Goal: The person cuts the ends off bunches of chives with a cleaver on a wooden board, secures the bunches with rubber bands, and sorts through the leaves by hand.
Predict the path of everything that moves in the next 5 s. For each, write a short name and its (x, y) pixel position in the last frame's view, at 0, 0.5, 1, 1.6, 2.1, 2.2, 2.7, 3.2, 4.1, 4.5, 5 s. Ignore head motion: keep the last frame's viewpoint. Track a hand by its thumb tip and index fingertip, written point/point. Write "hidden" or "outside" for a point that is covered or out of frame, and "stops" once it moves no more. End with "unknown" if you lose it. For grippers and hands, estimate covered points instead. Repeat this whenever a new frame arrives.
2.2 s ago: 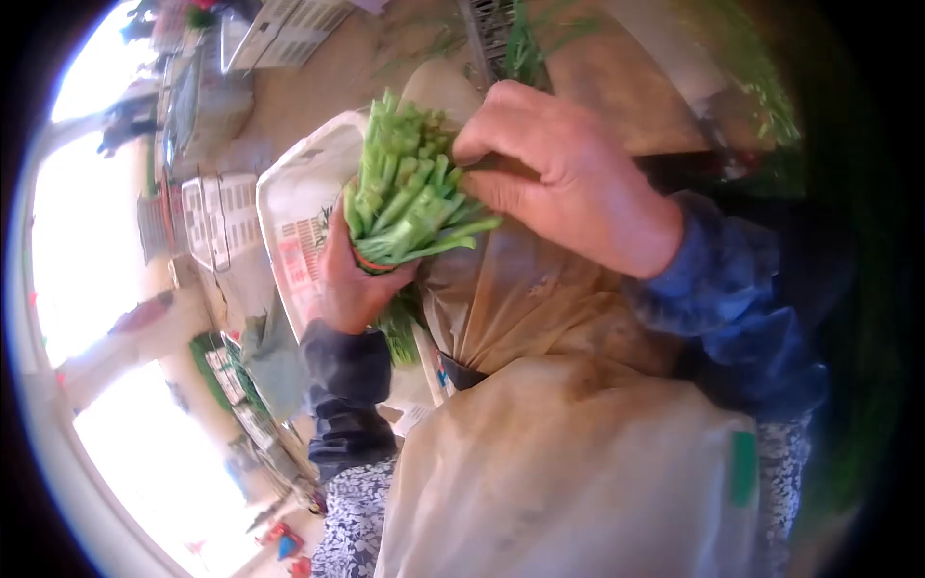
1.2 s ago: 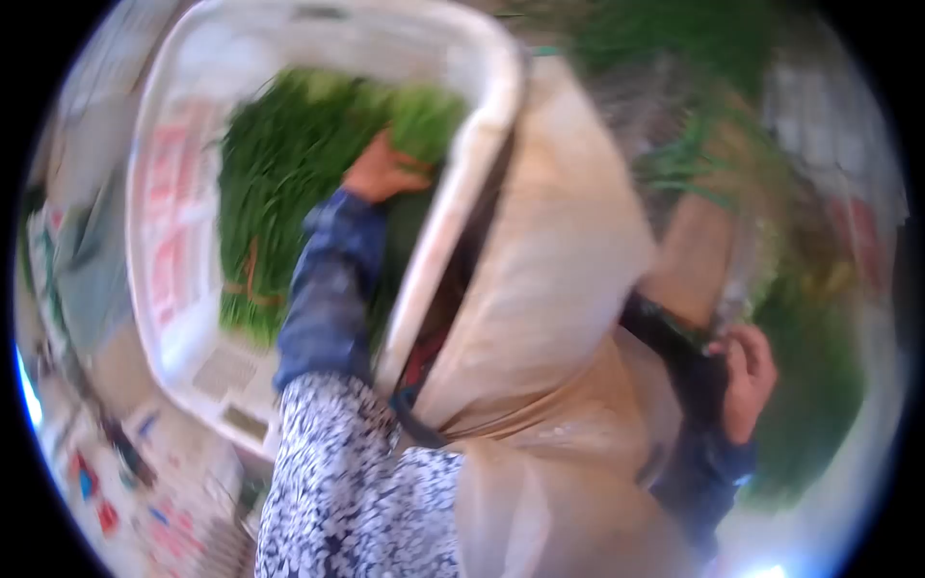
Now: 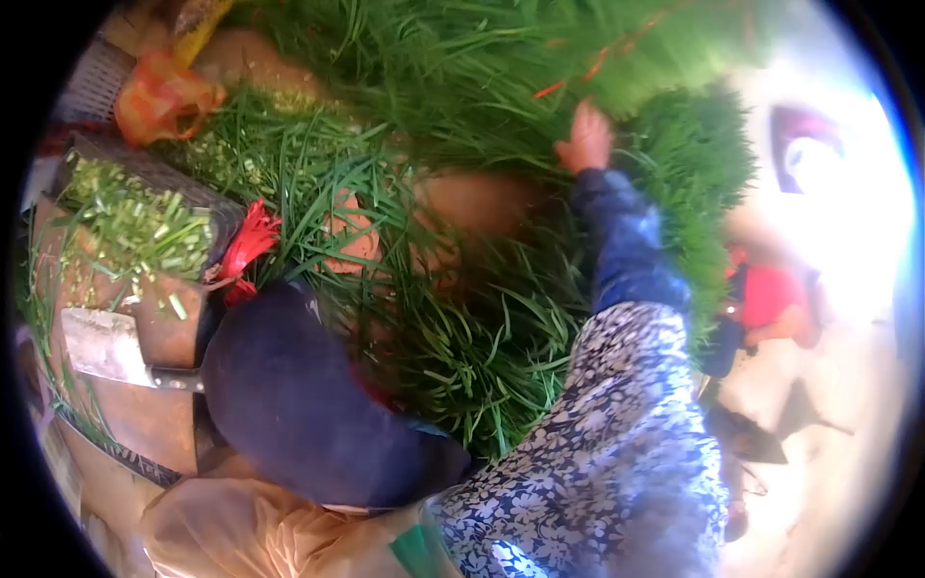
bunch of chives with a long red tie: (520, 116) (521, 99) (156, 480) hidden (92, 426) (88, 427) (86, 442) (87, 444) (69, 443) (73, 465) (70, 468)
steel cleaver: (116, 351) (116, 351) (62, 284) hidden hidden hidden (54, 271) (53, 272) hidden hidden hidden
right hand: (554, 147)/(578, 103) (564, 136)/(571, 90) (244, 459)/(210, 401) unknown

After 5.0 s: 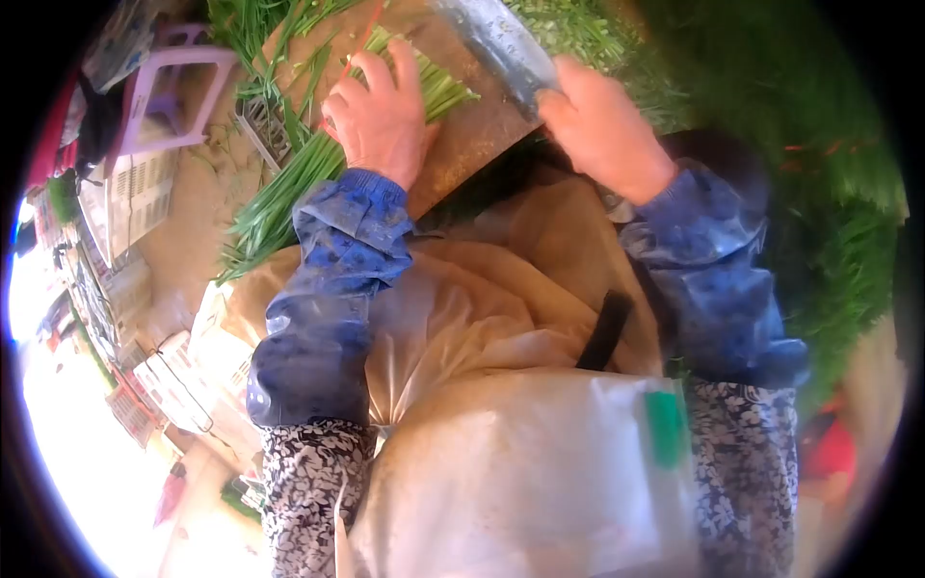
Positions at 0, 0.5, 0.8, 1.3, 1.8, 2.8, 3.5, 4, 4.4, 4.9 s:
bunch of chives with a long red tie: (325, 156) (323, 159) (339, 137) (129, 274) (356, 303) (343, 331) (367, 290) (352, 316) (347, 323) (378, 318)
steel cleaver: (506, 51) (470, 63) outside (499, 39) stops
left hand: (414, 117)/(392, 41) (414, 105)/(395, 43) (371, 127)/(318, 52) (95, 406)/(50, 350) (198, 391)/(174, 347) (284, 319)/(218, 256) (341, 318)/(322, 277) (331, 323)/(280, 275) (316, 335)/(272, 287) (338, 334)/(300, 287)
right hand: (544, 92)/(557, 94) (479, 94)/(497, 89) (533, 61)/(530, 32) (415, 164)/(317, 13) (413, 360)/(363, 349) (419, 377)/(375, 342) (436, 370)/(384, 334) (456, 379)/(408, 331) (422, 367)/(384, 328) (395, 237)/(387, 208)

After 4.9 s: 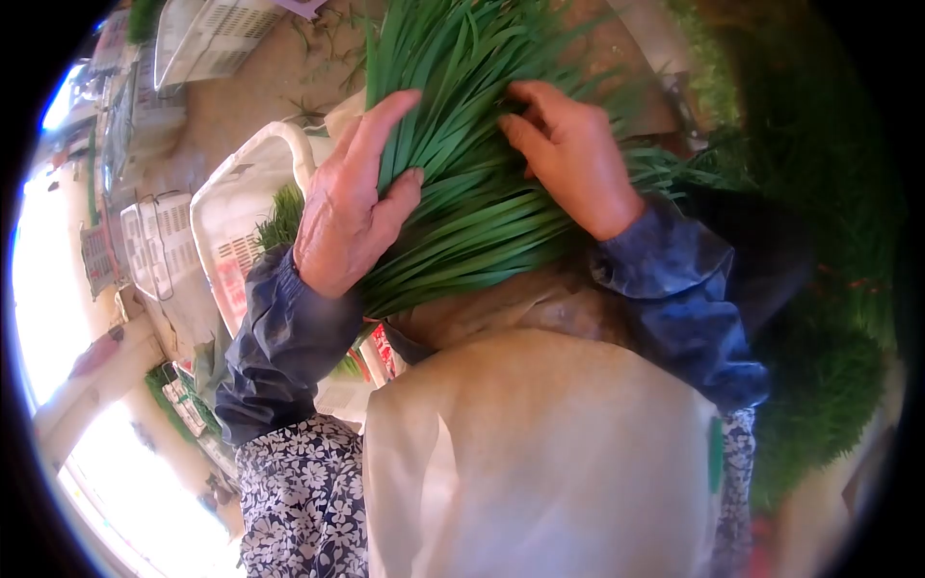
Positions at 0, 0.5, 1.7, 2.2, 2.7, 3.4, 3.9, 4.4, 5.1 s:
bunch of chives with a long red tie: (455, 181) (459, 179) (451, 166) (478, 163) (475, 182) (429, 181) (466, 149) (462, 144) (411, 128)
left hand: (409, 172)/(411, 94) (413, 166)/(417, 89) (395, 165)/(398, 87) (406, 171)/(403, 86) (420, 178)/(417, 82) (333, 157)/(295, 76) (295, 249)/(243, 81) (379, 203)/(350, 61) (345, 89)/(319, 28)
right hand: (511, 118)/(515, 93) (492, 115)/(497, 97) (492, 117)/(489, 101) (640, 39)/(650, 32) (557, 205)/(573, 163) (489, 316)/(472, 225) (531, 211)/(515, 158) (564, 226)/(537, 173) (468, 250)/(461, 153)

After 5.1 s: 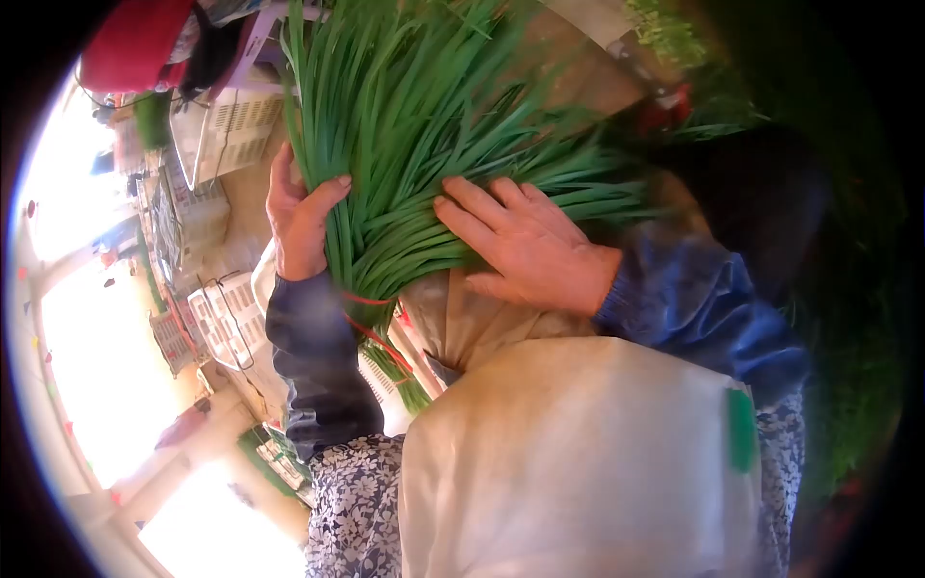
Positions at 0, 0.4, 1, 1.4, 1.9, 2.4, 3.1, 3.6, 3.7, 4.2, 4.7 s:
bunch of chives with a long red tie: (402, 195) (388, 179) (394, 179) (381, 195) (388, 198) (399, 200) (470, 262) (453, 298) stops
yellowish chive leaf: hidden hidden hidden hidden hidden hidden hidden (447, 230) (433, 243) (379, 184) (356, 256)
left hand: (341, 179)/(305, 133) (339, 180)/(288, 139) (345, 197)/(284, 147) (350, 218)/(272, 163) (349, 215)/(265, 166) (353, 212)/(268, 163) (426, 365)/(401, 282) (404, 331)/(396, 301) (411, 319)/(401, 285) (429, 249)/(441, 238) (366, 287)/(375, 270)
right hand: (479, 280)/(445, 204) (457, 253)/(436, 165) (509, 292)/(464, 206) (395, 126)/(373, 103) (432, 54)/(436, 48) (436, 88)/(429, 74) (489, 119)/(461, 104) (468, 157)/(423, 164) (445, 163)/(400, 181) (390, 204)/(373, 182) (436, 285)/(432, 271)

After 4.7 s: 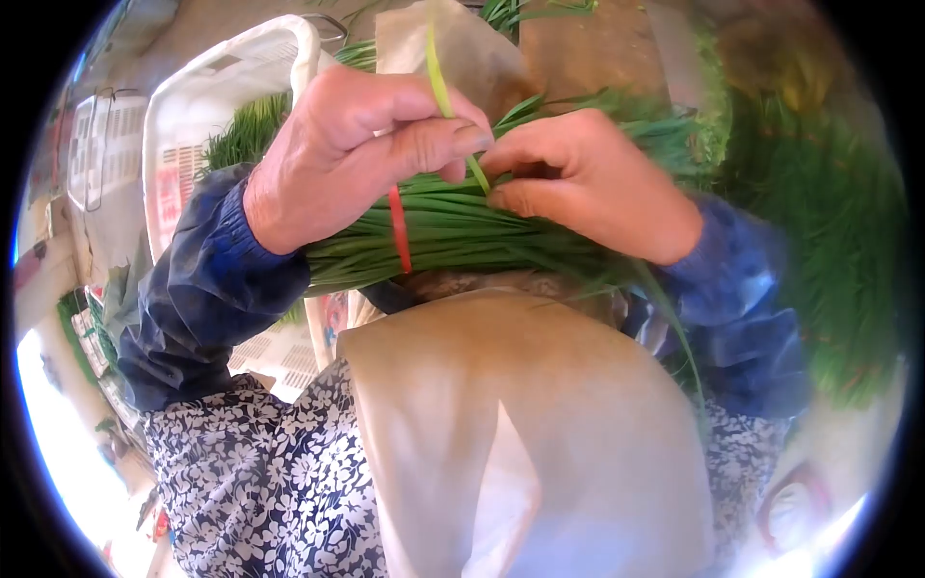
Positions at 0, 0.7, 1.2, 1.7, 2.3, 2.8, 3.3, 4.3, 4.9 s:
bunch of chives with a long red tie: (470, 217) (495, 198) (504, 184) (502, 194) (453, 246) (446, 227) (452, 194) (431, 192) (450, 187)
yellowish chive leaf: (445, 101) (585, 87) hidden hidden hidden hidden hidden hidden hidden
left hand: (472, 145)/(473, 132) (423, 262)/(462, 217) (426, 253)/(461, 224) (428, 242)/(455, 216) (412, 294)/(434, 256) (398, 213)/(399, 183) (414, 177)/(416, 146) (365, 265)/(393, 128) (358, 263)/(391, 126)
right hand: (510, 192)/(503, 174) (540, 193)/(535, 193) (589, 232)/(590, 214) (568, 232)/(564, 207) (513, 284)/(507, 251) (579, 333)/(574, 280) (494, 205)/(485, 185) (454, 233)/(466, 227) (609, 231)/(588, 192)

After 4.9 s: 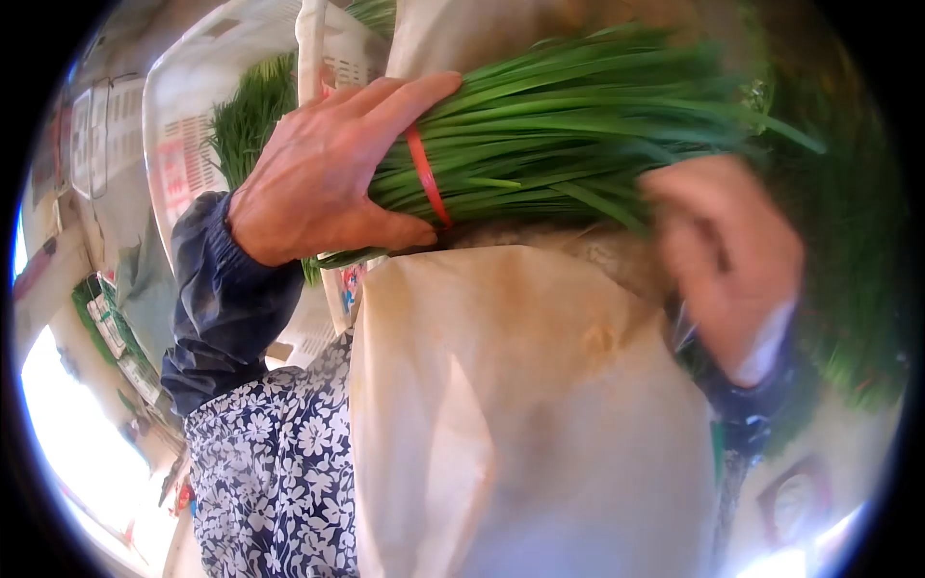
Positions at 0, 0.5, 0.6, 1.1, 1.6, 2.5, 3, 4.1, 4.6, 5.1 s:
bunch of chives with a long red tie: (513, 144) (501, 144) (504, 140) (500, 148) (509, 154) (540, 128) (575, 89) (439, 108) (484, 121) (418, 155)
thin green chive stalk: hidden hidden hidden hidden (521, 207) (499, 209) (785, 223) hidden hidden hidden
left hand: (405, 224)/(446, 77) (404, 224)/(441, 79) (403, 224)/(438, 78) (406, 230)/(449, 81) (406, 232)/(463, 83) (392, 236)/(430, 94) (367, 122)/(455, 39) (320, 147)/(345, 86) (301, 141)/(310, 97) (120, 172)/(167, 42)
right hand: (681, 204)/(668, 163) (482, 195)/(492, 185) (480, 200)/(479, 178) (494, 207)/(504, 201) (568, 221)/(569, 216) (535, 239)/(506, 209) (883, 258)/(885, 248) (442, 182)/(409, 66) (436, 184)/(438, 25) (386, 174)/(347, 138)

